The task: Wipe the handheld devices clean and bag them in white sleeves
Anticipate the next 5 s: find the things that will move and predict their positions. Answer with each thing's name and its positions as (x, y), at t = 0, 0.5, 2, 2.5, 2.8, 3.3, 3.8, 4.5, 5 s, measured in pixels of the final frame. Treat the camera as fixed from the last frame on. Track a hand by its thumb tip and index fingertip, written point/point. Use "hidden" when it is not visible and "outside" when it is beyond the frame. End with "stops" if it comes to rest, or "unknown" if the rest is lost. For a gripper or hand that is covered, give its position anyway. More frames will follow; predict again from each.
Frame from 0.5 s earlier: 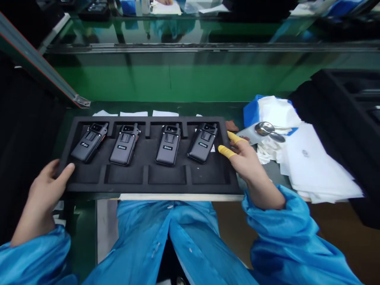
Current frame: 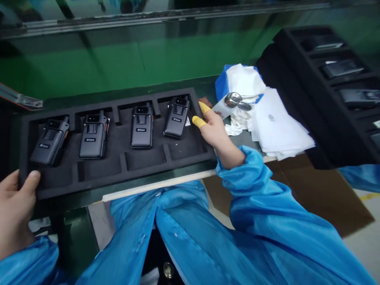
black handheld radio: (142, 127) (143, 129) (140, 126) (135, 124) (138, 126) (145, 137) (147, 149) (126, 135) (133, 119)
black handheld radio: (177, 117) (178, 120) (170, 117) (167, 116) (170, 117) (176, 121) (175, 131) (192, 129) (190, 113)
left hand: (44, 168)/(35, 161) (87, 150)/(65, 125) (152, 135)/(138, 116) (153, 140)/(143, 123) (154, 140)/(143, 123) (145, 148)/(134, 120) (148, 157)/(138, 130) (142, 168)/(123, 111) (152, 137)/(136, 107)

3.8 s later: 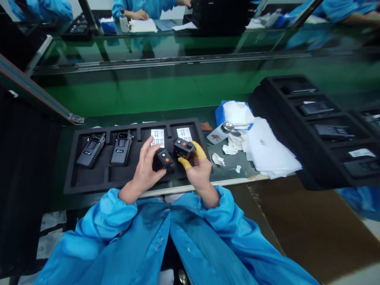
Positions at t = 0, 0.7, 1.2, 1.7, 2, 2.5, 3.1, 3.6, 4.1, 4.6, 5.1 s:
black handheld radio: (91, 150) (91, 150) (91, 150) (91, 150) (91, 150) (91, 150) (96, 146) (86, 150) (104, 151) (102, 152) (108, 154)
black handheld radio: (122, 148) (122, 148) (122, 148) (122, 148) (122, 148) (131, 146) (126, 147) (128, 149) (143, 144) stops
black handheld radio: (164, 160) (156, 149) (158, 140) (157, 131) stops
black handheld radio: (184, 148) (198, 148) (196, 136) (183, 129) stops
left hand: (163, 166)/(160, 146) (168, 170)/(153, 134) (171, 152)/(159, 130) (159, 130)/(156, 129) (128, 154)/(113, 133) (128, 153)/(119, 142) (102, 156)/(85, 139) (97, 152)/(94, 145) (116, 159)/(98, 141) (109, 158)/(109, 146) (120, 157)/(95, 141)
right hand: (179, 157)/(188, 140) (200, 144)/(182, 145) (199, 134)/(191, 127) (182, 131)/(184, 121) (174, 146)/(172, 133) (128, 156)/(134, 144) (123, 166)/(133, 137) (129, 164)/(129, 144) (134, 158)/(141, 142) (135, 159)/(142, 144) (133, 161)/(140, 146)

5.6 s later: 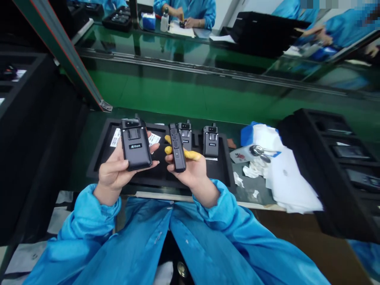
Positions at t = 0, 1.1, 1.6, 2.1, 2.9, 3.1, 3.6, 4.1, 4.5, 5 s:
black handheld radio: (136, 144) hidden (181, 156) (190, 159) (192, 171) stops
black handheld radio: (177, 147) (153, 132) (156, 134) stops
small white wiping cloth: (238, 180) (238, 180) (238, 180) (266, 150) (199, 160) (202, 161) (199, 158) (205, 158) (203, 157) (200, 157)
right hand: (181, 150)/(172, 146) (153, 143)/(158, 126) (248, 175)/(243, 170) (273, 159)/(263, 153) (213, 171)/(199, 173) (211, 170)/(198, 174) (213, 167)/(198, 170) (220, 166)/(204, 169) (214, 166)/(202, 171) (215, 166)/(202, 170)

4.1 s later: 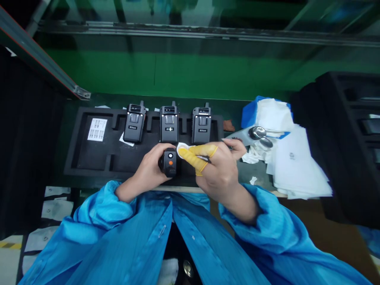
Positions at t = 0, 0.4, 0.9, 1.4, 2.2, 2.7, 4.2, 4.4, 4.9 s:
black handheld radio: (169, 162) (169, 163) (169, 165) (149, 161) (144, 154) (144, 160) (96, 121) stops
black handheld radio: (134, 123) (134, 123) (134, 123) (134, 123) (134, 123) (134, 123) (129, 122) (146, 150) (148, 158)
small white wiping cloth: (182, 148) (179, 147) (179, 146) (186, 146) (167, 134) (154, 136) (263, 119) (195, 129) (144, 147)
left hand: (171, 167)/(175, 151) (171, 168)/(176, 151) (171, 168)/(174, 152) (155, 164)/(155, 146) (151, 160)/(151, 140) (149, 163)/(148, 142) (141, 135)/(127, 102) (144, 161)/(150, 134) (146, 166)/(151, 143)
right hand: (199, 157)/(182, 161) (191, 158)/(179, 163) (195, 157)/(182, 161) (199, 158)/(190, 162) (182, 147)/(165, 143) (173, 147)/(159, 151) (263, 133)/(253, 124) (210, 140)/(193, 132) (162, 151)/(134, 150)

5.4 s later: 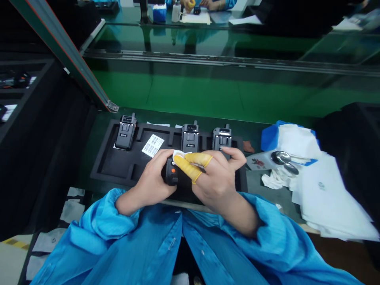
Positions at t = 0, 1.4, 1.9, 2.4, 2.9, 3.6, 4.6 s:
black handheld radio: (171, 170) (170, 172) (171, 174) (171, 173) (171, 172) (173, 169) (159, 136)
small white wiping cloth: (178, 156) (189, 155) (175, 165) (192, 162) (197, 158) (202, 155) (289, 154)
left hand: (169, 178)/(181, 157) (167, 180)/(178, 159) (173, 180)/(181, 161) (167, 181)/(181, 159) (168, 181)/(181, 158) (170, 179)/(182, 157) (201, 143)/(190, 115)
right hand: (197, 166)/(175, 166) (205, 170)/(189, 169) (193, 173)/(165, 175) (210, 172)/(187, 169) (212, 171)/(198, 173) (220, 171)/(208, 174) (295, 167)/(288, 162)

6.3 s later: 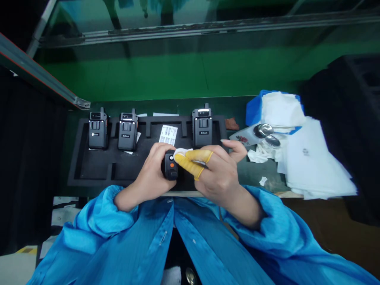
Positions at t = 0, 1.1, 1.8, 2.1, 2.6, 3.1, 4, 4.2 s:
black handheld radio: (170, 165) (168, 168) (166, 161) (174, 161) (174, 150) (167, 131) (173, 130) (173, 130)
black handheld radio: (202, 127) (202, 127) (202, 127) (202, 127) (202, 127) (202, 127) (201, 153) (201, 168)
small white wiping cloth: (180, 154) (169, 155) (191, 154) (191, 150) (203, 157) (230, 154) (239, 137) (225, 150)
left hand: (168, 175)/(177, 154) (169, 178)/(175, 156) (165, 170)/(171, 149) (170, 170)/(179, 149) (173, 160)/(178, 134) (181, 124)/(172, 98) (198, 170)/(210, 142) (196, 178)/(213, 153)
right hand: (197, 160)/(182, 166) (188, 164)/(174, 166) (211, 169)/(196, 168) (208, 163)/(191, 161) (216, 167)/(201, 158) (241, 166)/(228, 156) (248, 146)/(235, 138) (238, 162)/(219, 148)

